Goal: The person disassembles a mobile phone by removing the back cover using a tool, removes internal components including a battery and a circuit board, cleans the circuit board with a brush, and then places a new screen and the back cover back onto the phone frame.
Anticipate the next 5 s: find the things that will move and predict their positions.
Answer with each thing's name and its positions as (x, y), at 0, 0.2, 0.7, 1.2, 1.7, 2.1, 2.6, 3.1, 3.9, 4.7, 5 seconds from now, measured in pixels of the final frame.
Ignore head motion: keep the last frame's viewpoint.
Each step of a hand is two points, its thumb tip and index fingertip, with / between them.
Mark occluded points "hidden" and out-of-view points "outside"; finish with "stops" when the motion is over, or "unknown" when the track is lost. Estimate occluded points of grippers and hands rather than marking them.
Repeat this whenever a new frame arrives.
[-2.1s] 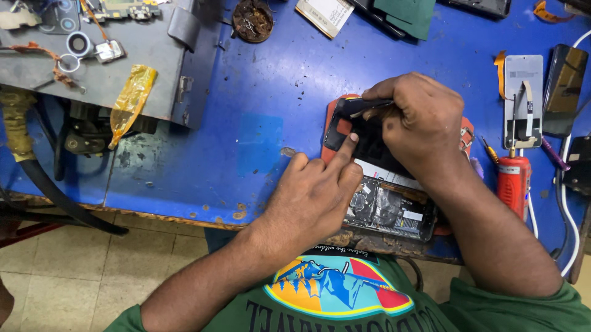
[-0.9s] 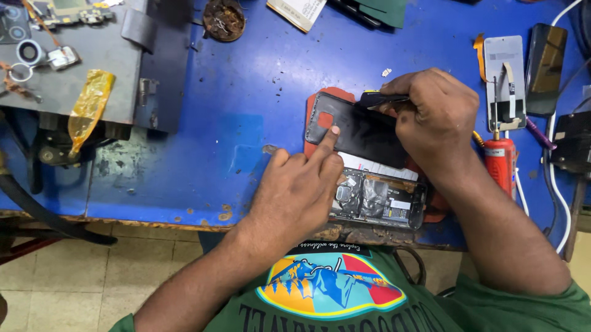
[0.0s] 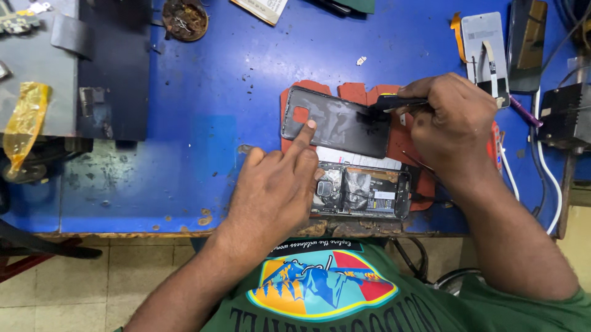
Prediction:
black glue tube with yellow label: (401, 102) (412, 106) (424, 117) (418, 139) (419, 157) (406, 154) (380, 149) (348, 141) (314, 137) (301, 113) (307, 94)
left hand: (316, 175)/(308, 164) (318, 174)/(308, 164) (316, 175)/(309, 163) (317, 174)/(308, 159) (317, 173)/(307, 160) (318, 174)/(309, 160) (315, 177)/(307, 160) (314, 178)/(305, 166) (271, 161)/(263, 150) (274, 162)/(267, 151) (276, 162)/(267, 151)
right hand: (412, 100)/(414, 99) (429, 105)/(425, 102) (444, 112)/(437, 113) (424, 137)/(434, 138) (445, 155)/(435, 149) (430, 153)/(422, 148) (408, 150)/(398, 144) (374, 142)/(362, 135) (333, 133)/(323, 128) (324, 107)/(313, 104) (332, 90)/(318, 88)

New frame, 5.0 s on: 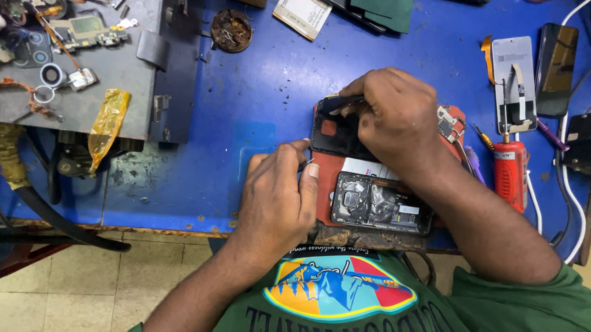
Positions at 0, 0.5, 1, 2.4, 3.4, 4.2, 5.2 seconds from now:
black glue tube with yellow label: (344, 102) (360, 94) (484, 163) (364, 167) (282, 179) (224, 131) (227, 127)
small black glue cap: (303, 165) (305, 163) (326, 161) (324, 164) (198, 165) (276, 109) (275, 99)
phone back cover: (350, 135) (350, 135) (350, 135) (350, 135) (350, 135) (380, 126) (385, 269)
left hand: (313, 165)/(304, 154) (313, 164)/(306, 152) (341, 172)/(336, 155) (317, 173)/(318, 170) (286, 219)/(271, 151) (294, 157)/(274, 109) outside/(411, 214)
right hand: (368, 100)/(357, 97) (379, 90)/(377, 92) (478, 166)/(492, 160) (377, 174)/(367, 151) (364, 175)/(384, 124) (405, 173)/(441, 90) (458, 277)/(393, 253)

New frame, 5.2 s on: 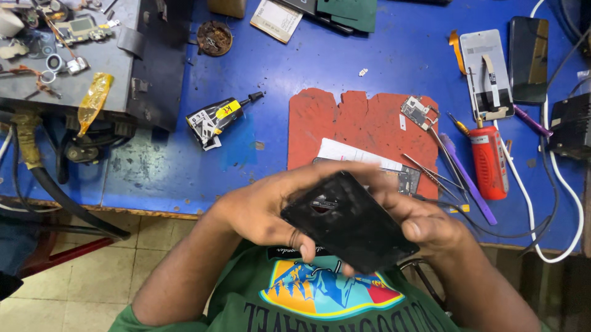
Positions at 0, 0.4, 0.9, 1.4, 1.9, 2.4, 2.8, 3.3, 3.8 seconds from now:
phone back cover: (349, 222) (366, 178) (357, 174) (355, 175) (354, 173) (354, 173) (358, 174) stops
smartphone: (379, 177) (379, 177) (379, 177) (379, 177) (379, 177) (354, 174) (358, 174) stops
left hand: (315, 258)/(360, 165) (257, 155)/(272, 151) (303, 177)/(303, 168) (318, 193)/(319, 161) (316, 196)/(317, 163) (323, 201)/(323, 159) (326, 200)/(321, 147) (327, 199)/(322, 152) (326, 201)/(326, 152)
right hand: (416, 227)/(360, 213) (387, 217)/(374, 187) (376, 217)/(361, 189) (377, 216)/(358, 190) (373, 216)/(363, 188) (374, 213)/(368, 198) (374, 215)/(369, 198) stops

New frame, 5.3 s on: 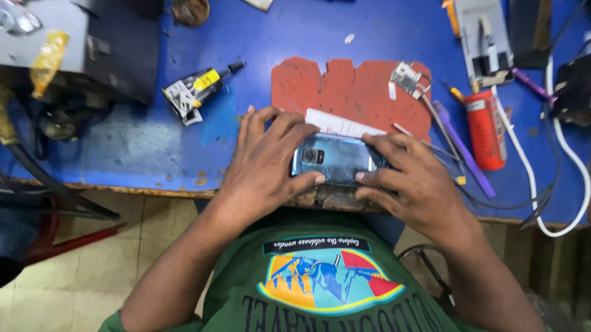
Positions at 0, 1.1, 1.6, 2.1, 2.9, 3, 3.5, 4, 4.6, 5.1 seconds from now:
phone back cover: (341, 161) (343, 151) (345, 141) hidden hidden hidden hidden hidden hidden hidden
smartphone: (341, 162) (342, 152) (344, 137) (341, 122) (333, 121) (331, 122) (329, 122) (441, 37) (381, 73) (377, 98)
left hand: (319, 181)/(314, 129) (310, 187)/(311, 112) (323, 153)/(319, 119) (333, 122)/(330, 87) (329, 110)/(329, 89) (330, 109)/(330, 88) (332, 109)/(332, 83) (342, 149)/(354, 106) (377, 165)/(423, 105) (315, 78)/(300, 1)
right hand: (360, 197)/(362, 176) (380, 193)/(383, 169) (379, 161)/(379, 136) (370, 151)/(373, 133) (362, 159)/(378, 91) (361, 158)/(378, 91) (353, 161)/(357, 104) (421, 108)/(456, 42) (394, 131)/(407, 73) (394, 149)/(404, 93)

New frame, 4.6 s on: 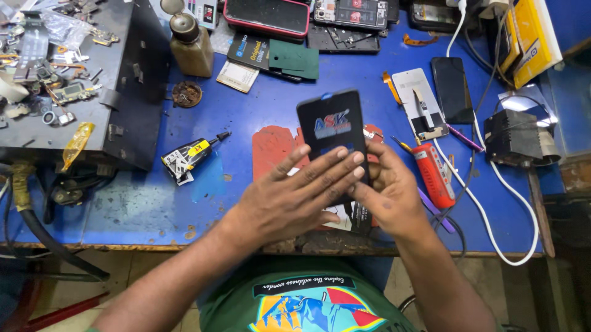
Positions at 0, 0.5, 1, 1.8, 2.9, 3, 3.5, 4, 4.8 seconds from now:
smartphone: (335, 145) (337, 163) (320, 174) (290, 158) (274, 151) (276, 152) (278, 156) (276, 160) (280, 162)
white printed card: (340, 215) (340, 215) (340, 215) (339, 167) stops
left hand: (341, 213)/(362, 164) (282, 152)/(268, 107) (335, 197)/(341, 185) (320, 182)/(319, 159) (305, 169)/(302, 146) (306, 168)/(301, 145) (302, 169)/(297, 143) (306, 175)/(297, 146) (306, 182)/(294, 141)
right hand: (351, 186)/(354, 143) (354, 200)/(355, 157) (340, 209)/(349, 148) (328, 208)/(336, 198) (346, 209)/(345, 194) (343, 209)/(345, 196) (337, 206)/(343, 200) (331, 206)/(341, 207) (328, 211)/(340, 208)

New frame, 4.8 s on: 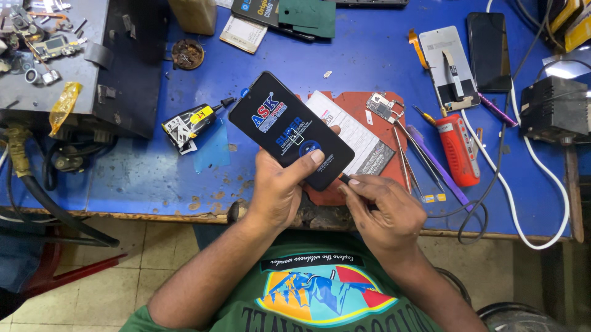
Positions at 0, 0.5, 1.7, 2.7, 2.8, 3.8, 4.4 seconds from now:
black charging cable: (345, 179) (343, 178) (346, 182) (345, 183) (345, 183) (346, 183) (360, 185)
left hand: (320, 154)/(308, 109) (316, 153)/(299, 102) (314, 156)/(307, 118) (315, 151)/(310, 120) (315, 152)/(310, 120) (316, 156)/(308, 119) (312, 155)/(305, 119)

